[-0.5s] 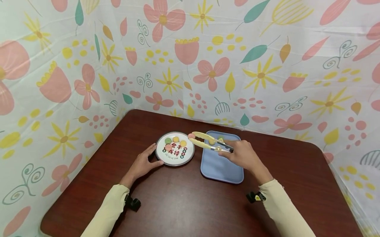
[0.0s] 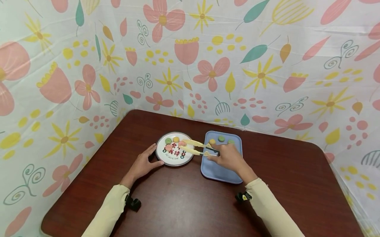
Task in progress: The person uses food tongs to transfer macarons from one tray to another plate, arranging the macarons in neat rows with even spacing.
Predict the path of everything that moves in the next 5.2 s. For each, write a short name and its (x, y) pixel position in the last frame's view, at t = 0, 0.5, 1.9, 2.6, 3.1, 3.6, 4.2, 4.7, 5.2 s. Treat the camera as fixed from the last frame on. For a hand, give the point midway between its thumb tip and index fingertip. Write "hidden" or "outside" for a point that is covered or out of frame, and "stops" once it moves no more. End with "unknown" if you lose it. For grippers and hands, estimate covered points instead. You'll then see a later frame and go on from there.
yellow-tipped food tongs: (202, 149) (199, 152) (234, 139) (254, 147) (254, 149) (253, 149) (253, 150) (247, 145) (225, 147)
green macaron: (231, 142) (231, 142) (231, 142) (231, 142) (231, 142) (231, 142) (232, 142) (224, 136) (200, 142)
right hand: (214, 152) (209, 154) (243, 144) (264, 151) (264, 154) (263, 154) (263, 154) (258, 149) (236, 151)

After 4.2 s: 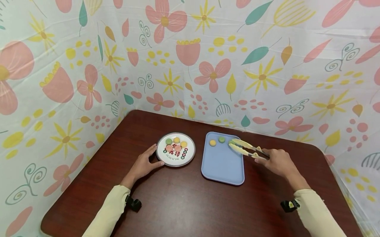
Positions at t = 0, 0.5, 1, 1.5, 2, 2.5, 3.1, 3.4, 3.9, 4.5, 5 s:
yellow-tipped food tongs: (254, 151) (247, 146) (225, 148) (202, 151) (190, 156) (187, 155) (194, 153) (205, 147) (230, 145) (241, 148) (241, 148)
green macaron: (232, 143) (224, 137) (200, 143) (179, 148) (168, 154) stops
right hand: (264, 156) (258, 150) (237, 152) (213, 155) (201, 158) (198, 158) (205, 155) (216, 150) (241, 149) (252, 153) (252, 153)

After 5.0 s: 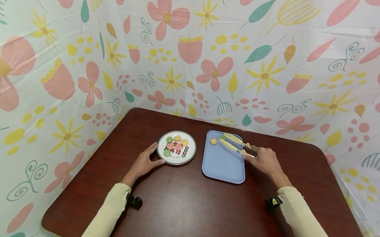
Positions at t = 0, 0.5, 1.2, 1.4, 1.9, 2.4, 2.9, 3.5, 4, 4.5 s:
yellow-tipped food tongs: (242, 147) (242, 147) (242, 147) (244, 146) (237, 144) (219, 149) (202, 157) (199, 159) (202, 155) (217, 145)
green macaron: (223, 138) (223, 138) (223, 138) (224, 137) (216, 133) (195, 141) (180, 151) (177, 153) stops
right hand: (253, 152) (253, 152) (253, 151) (254, 151) (248, 149) (228, 154) (212, 160) (209, 162) (213, 159) (227, 150)

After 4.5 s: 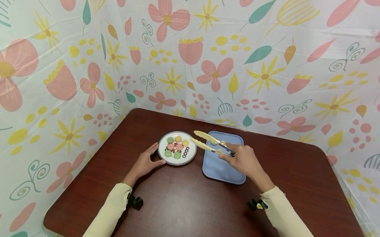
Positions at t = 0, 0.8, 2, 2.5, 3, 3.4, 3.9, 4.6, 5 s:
yellow-tipped food tongs: (218, 145) (234, 145) (234, 150) (236, 150) (237, 146) (228, 148) (214, 155) (209, 156) (218, 152)
yellow macaron: (214, 142) (214, 142) (214, 142) (216, 141) (215, 137) (205, 138) (191, 147) (185, 152) (185, 152)
right hand: (227, 150) (245, 150) (245, 154) (247, 155) (248, 152) (239, 152) (224, 159) (220, 160) (229, 157)

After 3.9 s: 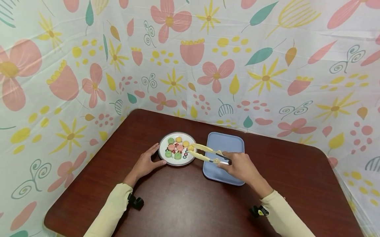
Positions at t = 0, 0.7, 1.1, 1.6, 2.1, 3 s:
yellow-tipped food tongs: (215, 156) (210, 157) (219, 153) (246, 148) (266, 155) (284, 166)
right hand: (225, 160) (221, 161) (230, 158) (255, 155) (274, 167) (291, 177)

